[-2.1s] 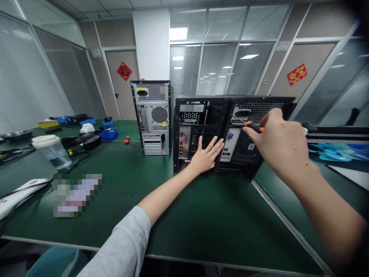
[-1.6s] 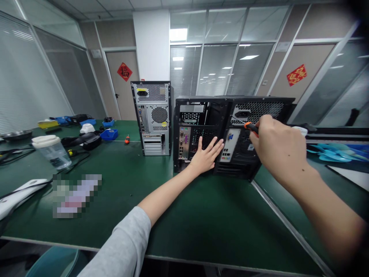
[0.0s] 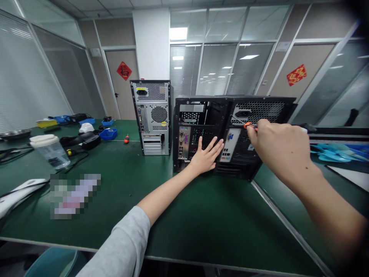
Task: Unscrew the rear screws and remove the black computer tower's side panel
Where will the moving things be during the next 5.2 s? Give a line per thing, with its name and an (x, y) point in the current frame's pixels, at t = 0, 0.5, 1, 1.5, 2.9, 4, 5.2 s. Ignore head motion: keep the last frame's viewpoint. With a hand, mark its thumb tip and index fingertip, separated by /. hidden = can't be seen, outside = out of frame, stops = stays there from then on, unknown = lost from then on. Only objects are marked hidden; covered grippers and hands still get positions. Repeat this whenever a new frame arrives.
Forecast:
right hand: (252, 128)/(260, 136) (253, 128)/(262, 136) (249, 136)/(256, 127) (256, 132)/(260, 131) (248, 128)/(262, 134) (261, 133)/(261, 135) (250, 131)/(261, 136)

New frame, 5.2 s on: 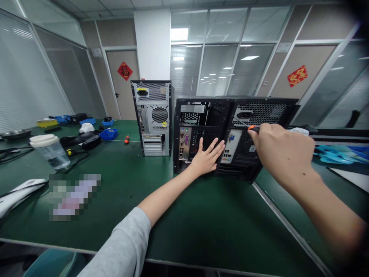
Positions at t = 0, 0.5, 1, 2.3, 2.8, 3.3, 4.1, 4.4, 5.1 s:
right hand: (252, 133)/(263, 138) (255, 130)/(264, 138) (254, 132)/(262, 140) (260, 133)/(263, 136) (259, 132)/(261, 138) (256, 131)/(262, 139) stops

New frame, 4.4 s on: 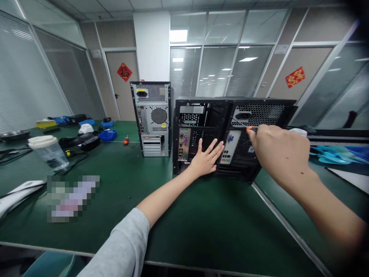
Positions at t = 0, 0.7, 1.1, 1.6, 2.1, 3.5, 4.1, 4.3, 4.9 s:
right hand: (251, 133)/(261, 139) (252, 132)/(261, 141) (249, 138)/(258, 134) (263, 127)/(261, 135) (263, 131)/(261, 140) (251, 130)/(259, 139) (251, 128)/(258, 139) (251, 128)/(258, 136) (257, 134)/(256, 130)

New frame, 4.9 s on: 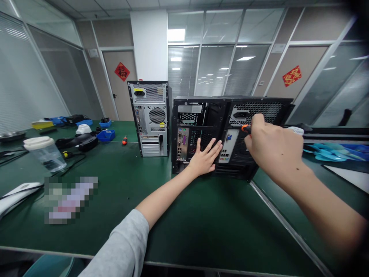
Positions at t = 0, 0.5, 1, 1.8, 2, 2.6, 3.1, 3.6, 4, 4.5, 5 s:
right hand: (255, 133)/(254, 128) (259, 123)/(259, 132) (251, 128)/(249, 131) (253, 127)/(253, 134) (252, 127)/(253, 133) (248, 124)/(257, 135) (249, 125)/(257, 137) (249, 125)/(257, 137) (250, 126)/(256, 136) (252, 127)/(258, 136) (251, 128)/(260, 134)

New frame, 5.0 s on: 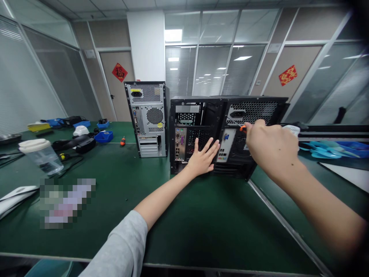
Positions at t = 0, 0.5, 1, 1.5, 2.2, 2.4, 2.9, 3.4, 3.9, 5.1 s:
right hand: (247, 127)/(257, 133) (245, 139)/(253, 129) (256, 134)/(253, 131) (255, 125)/(254, 134) (250, 129)/(255, 137) (250, 128)/(255, 137) (254, 129)/(255, 137) (248, 126)/(255, 136) (242, 132)/(252, 130) (253, 134)/(252, 133)

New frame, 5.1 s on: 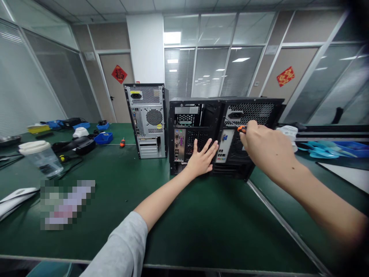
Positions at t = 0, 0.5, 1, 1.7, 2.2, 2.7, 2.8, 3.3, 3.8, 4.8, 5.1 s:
right hand: (250, 135)/(249, 134) (248, 135)/(249, 137) (246, 135)/(249, 137) (241, 132)/(245, 143) (239, 133)/(246, 147) unknown

